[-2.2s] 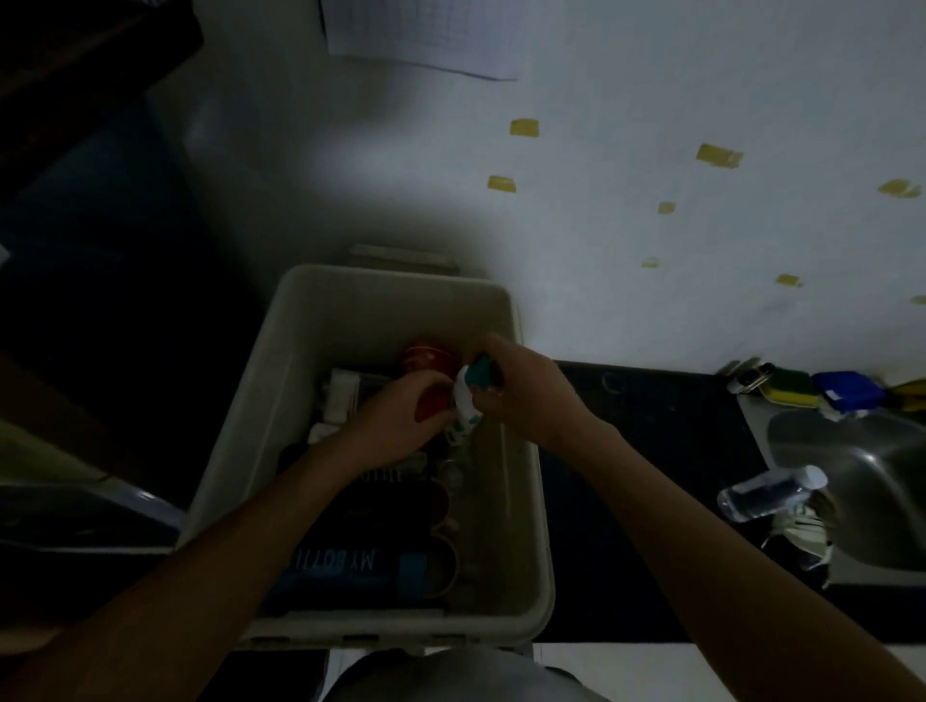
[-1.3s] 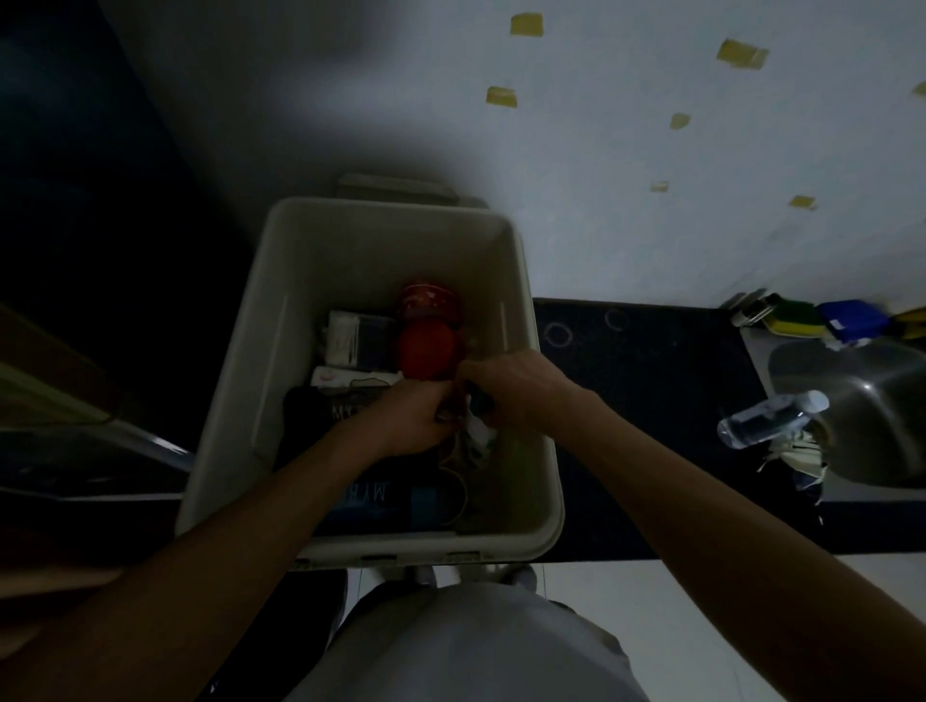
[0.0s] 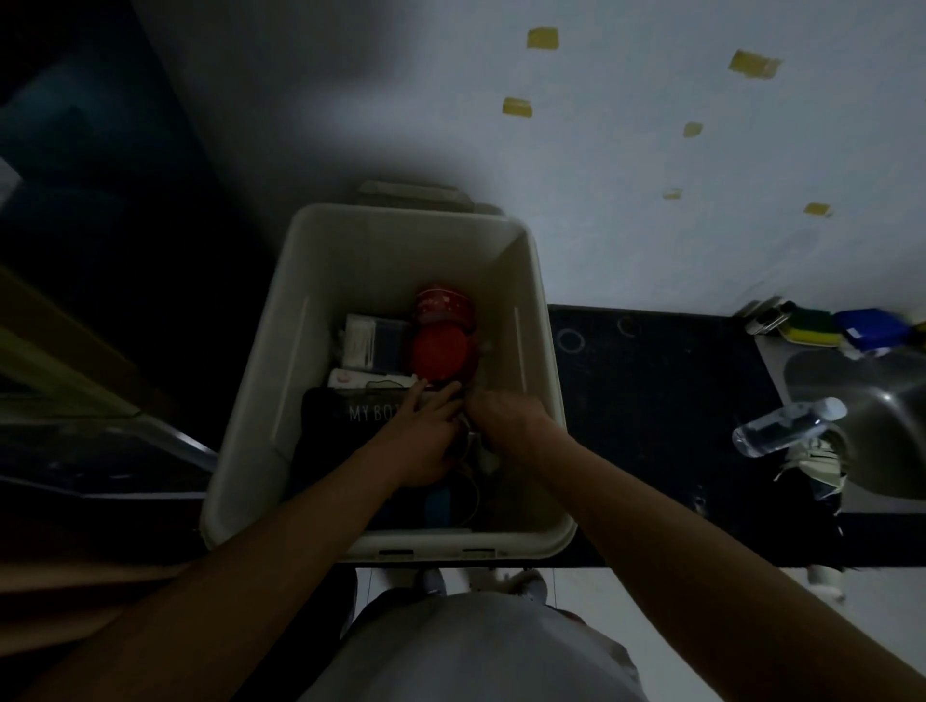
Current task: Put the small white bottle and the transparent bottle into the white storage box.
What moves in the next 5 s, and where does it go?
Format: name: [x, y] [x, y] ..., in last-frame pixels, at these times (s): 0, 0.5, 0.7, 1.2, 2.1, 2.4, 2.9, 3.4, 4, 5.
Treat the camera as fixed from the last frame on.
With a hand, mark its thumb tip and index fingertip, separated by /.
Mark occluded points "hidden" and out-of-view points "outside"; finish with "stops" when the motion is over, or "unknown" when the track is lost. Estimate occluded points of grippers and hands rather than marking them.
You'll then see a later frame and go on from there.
transparent bottle with white cap: [787, 427] [787, 427] [787, 427] [787, 427] [787, 427] [790, 429] [792, 421] [793, 345] [675, 289] [404, 342]
left hand: [460, 454]/[469, 427] [459, 430]/[472, 393] [484, 413]/[499, 370] [620, 375]/[626, 338] [832, 441]/[840, 407] [825, 444]/[828, 410] [818, 439]/[808, 396] [814, 378]/[792, 334] [696, 319]/[668, 266] [410, 359]/[403, 318]
right hand: [483, 428]/[474, 414] [472, 421]/[471, 394] [496, 404]/[491, 369] [646, 381]/[641, 350] [851, 439]/[851, 403] [823, 432]/[815, 400] [827, 412]/[820, 398] [882, 342]/[895, 328] [709, 295]/[703, 250] [409, 361]/[416, 324]

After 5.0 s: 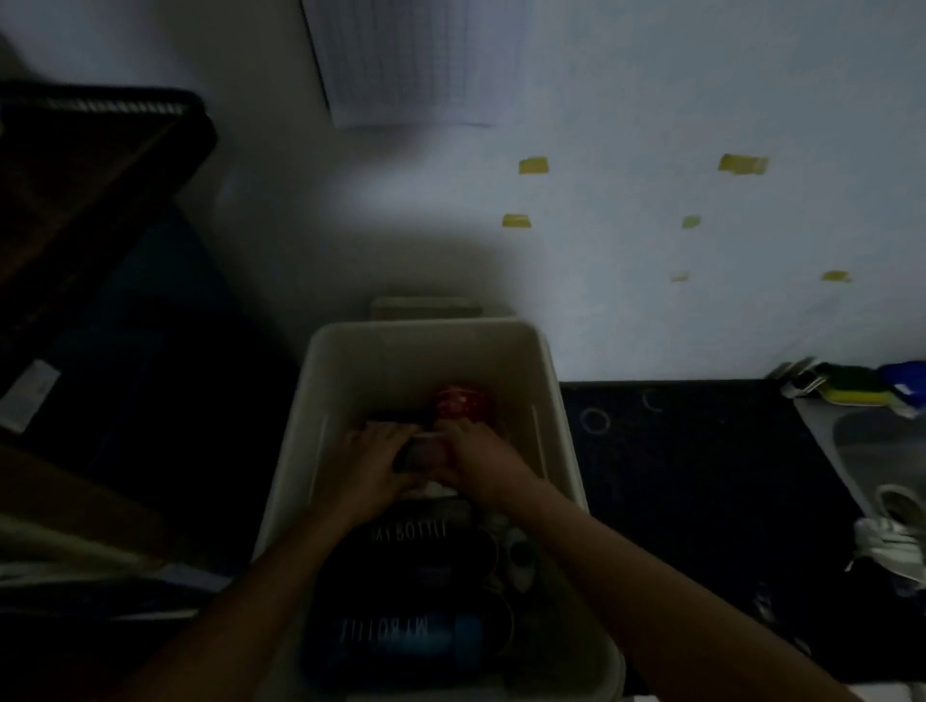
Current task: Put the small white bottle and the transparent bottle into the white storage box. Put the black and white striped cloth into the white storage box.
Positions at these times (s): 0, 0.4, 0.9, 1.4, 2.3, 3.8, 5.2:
transparent bottle with white cap: [422, 454] [424, 469] [420, 472] stops
black and white striped cloth bundle (folded umbrella): [890, 570] [890, 570] [890, 570] [890, 570] [890, 570] [890, 596] [753, 483]
left hand: [429, 477]/[420, 429] [416, 485]/[414, 445] [411, 477]/[402, 436] [458, 473]/[456, 424] [773, 512]/[787, 470] outside [784, 521]/[773, 457]
right hand: [428, 478]/[434, 436] [429, 487]/[433, 450] [442, 488]/[438, 457] [470, 474]/[460, 433] [793, 524]/[800, 479] [898, 623]/outside [824, 531]/[817, 466]

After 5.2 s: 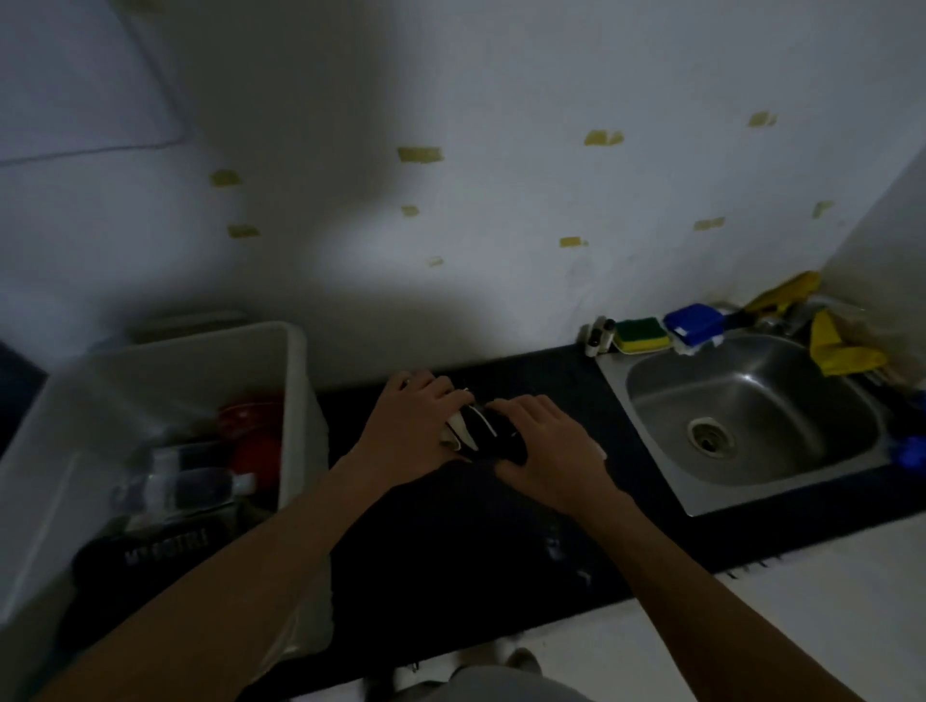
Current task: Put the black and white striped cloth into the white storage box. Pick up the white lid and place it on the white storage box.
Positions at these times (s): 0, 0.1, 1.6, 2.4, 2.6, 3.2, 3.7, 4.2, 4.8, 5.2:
black and white striped cloth bundle (folded umbrella): [485, 433] [460, 424] [178, 423] [186, 417] [187, 430] [181, 439] [178, 436] [165, 435] stops
left hand: [468, 460]/[467, 405] [434, 448]/[438, 397] [129, 457]/[144, 401] [142, 454]/[156, 396] [157, 458]/[162, 405] [159, 465]/[168, 409] [165, 459]/[163, 406] [145, 498]/[146, 443] [55, 569]/[43, 511] outside
right hand: [496, 460]/[493, 404] [470, 454]/[466, 395] [199, 431]/[204, 383] [205, 425]/[207, 387] [204, 454]/[205, 412] [193, 466]/[210, 421] [204, 482]/[215, 433] [183, 500]/[185, 440] [107, 558]/[96, 496] [9, 640]/outside

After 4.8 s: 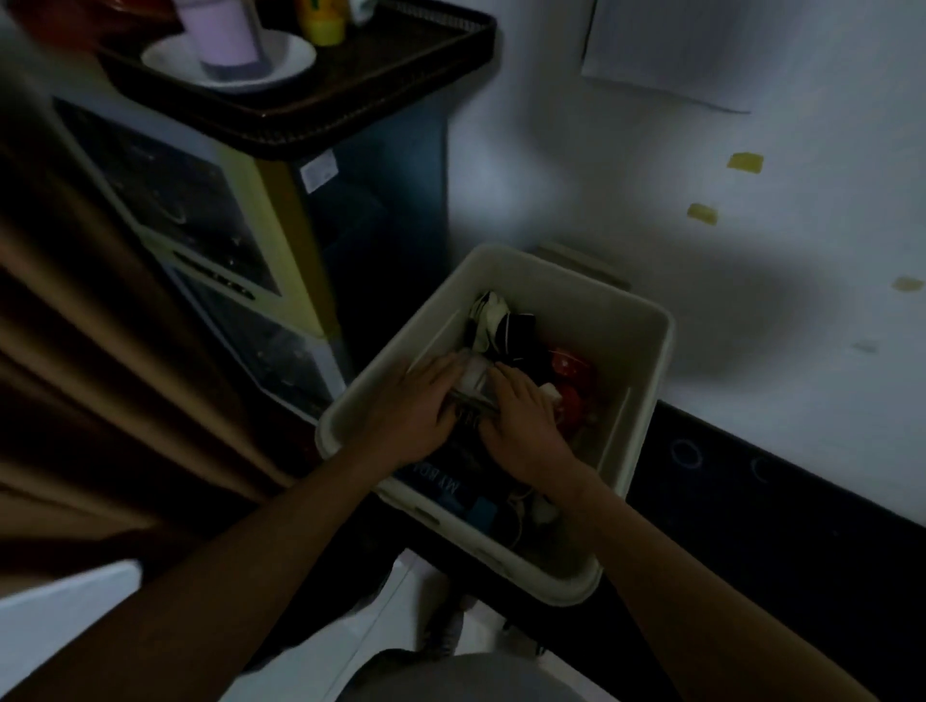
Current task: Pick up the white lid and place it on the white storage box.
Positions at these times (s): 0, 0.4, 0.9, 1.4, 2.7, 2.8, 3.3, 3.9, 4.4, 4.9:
white ribbed lid: [58, 622] [58, 622] [58, 622] [58, 622] outside outside outside outside outside outside
left hand: [454, 401]/[467, 356] [392, 446]/[385, 392] [255, 605]/[231, 544] outside outside outside outside outside outside/[134, 693] outside/[239, 686]
right hand: [480, 417]/[492, 367] [432, 434]/[433, 384] [273, 573]/[258, 512] outside/[10, 680] outside outside outside outside [257, 694]/[253, 696] outside

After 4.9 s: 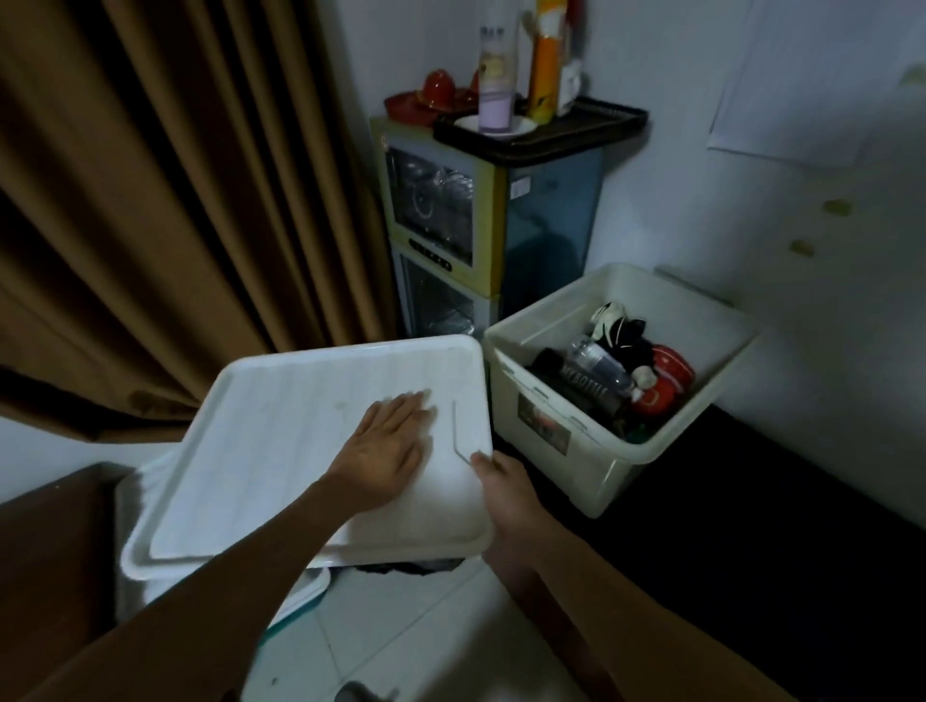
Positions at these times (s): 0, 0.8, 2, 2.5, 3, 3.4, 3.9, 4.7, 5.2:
white ribbed lid: [326, 452] [479, 377] [516, 352] [542, 351] [578, 354] [590, 354] [596, 361] stops
left hand: [425, 441]/[433, 405] [539, 408]/[547, 377] [573, 395]/[598, 370] [625, 376]/[627, 346] [676, 353]/[658, 326] [687, 356]/[677, 327] [699, 360]/[683, 334] stops
right hand: [473, 456]/[458, 468] [624, 415]/[607, 421] [640, 403]/[657, 402] [676, 368]/[690, 367] [690, 337]/[707, 331] [689, 324]/[709, 313] [696, 323]/[705, 311] [698, 301]/[726, 297] [708, 296]/[718, 300]

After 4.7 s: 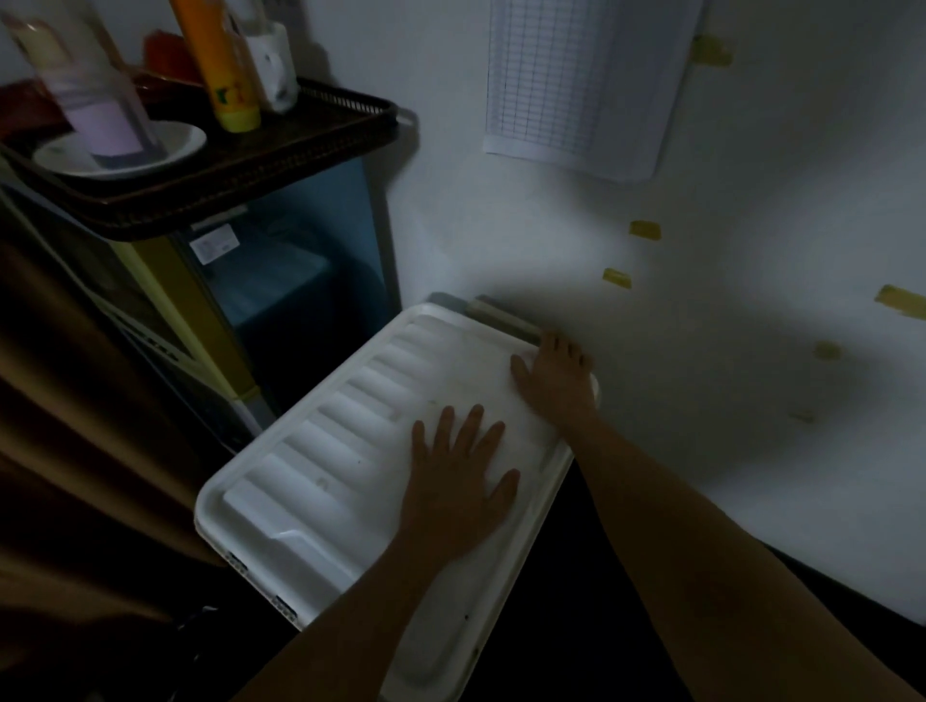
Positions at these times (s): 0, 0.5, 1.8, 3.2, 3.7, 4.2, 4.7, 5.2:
white ribbed lid: [398, 478] [401, 476] [410, 487] [474, 528] [463, 543] [483, 539] [494, 543] [478, 552]
white storage box: [402, 499] [402, 499] [402, 499] [422, 674] outside [405, 696] outside outside
left hand: [512, 472]/[497, 422] [512, 468]/[498, 421] [513, 480]/[502, 428] [446, 506]/[448, 472] [418, 507]/[412, 497] [405, 442]/[390, 415] [407, 430]/[393, 400] [350, 453]/[350, 416]
right hand: [517, 359]/[550, 342] [528, 347]/[542, 346] [518, 368]/[543, 377] [695, 658]/[710, 662] [653, 682]/outside [645, 576]/[714, 609] [661, 554]/[713, 574] [664, 529]/[686, 539]

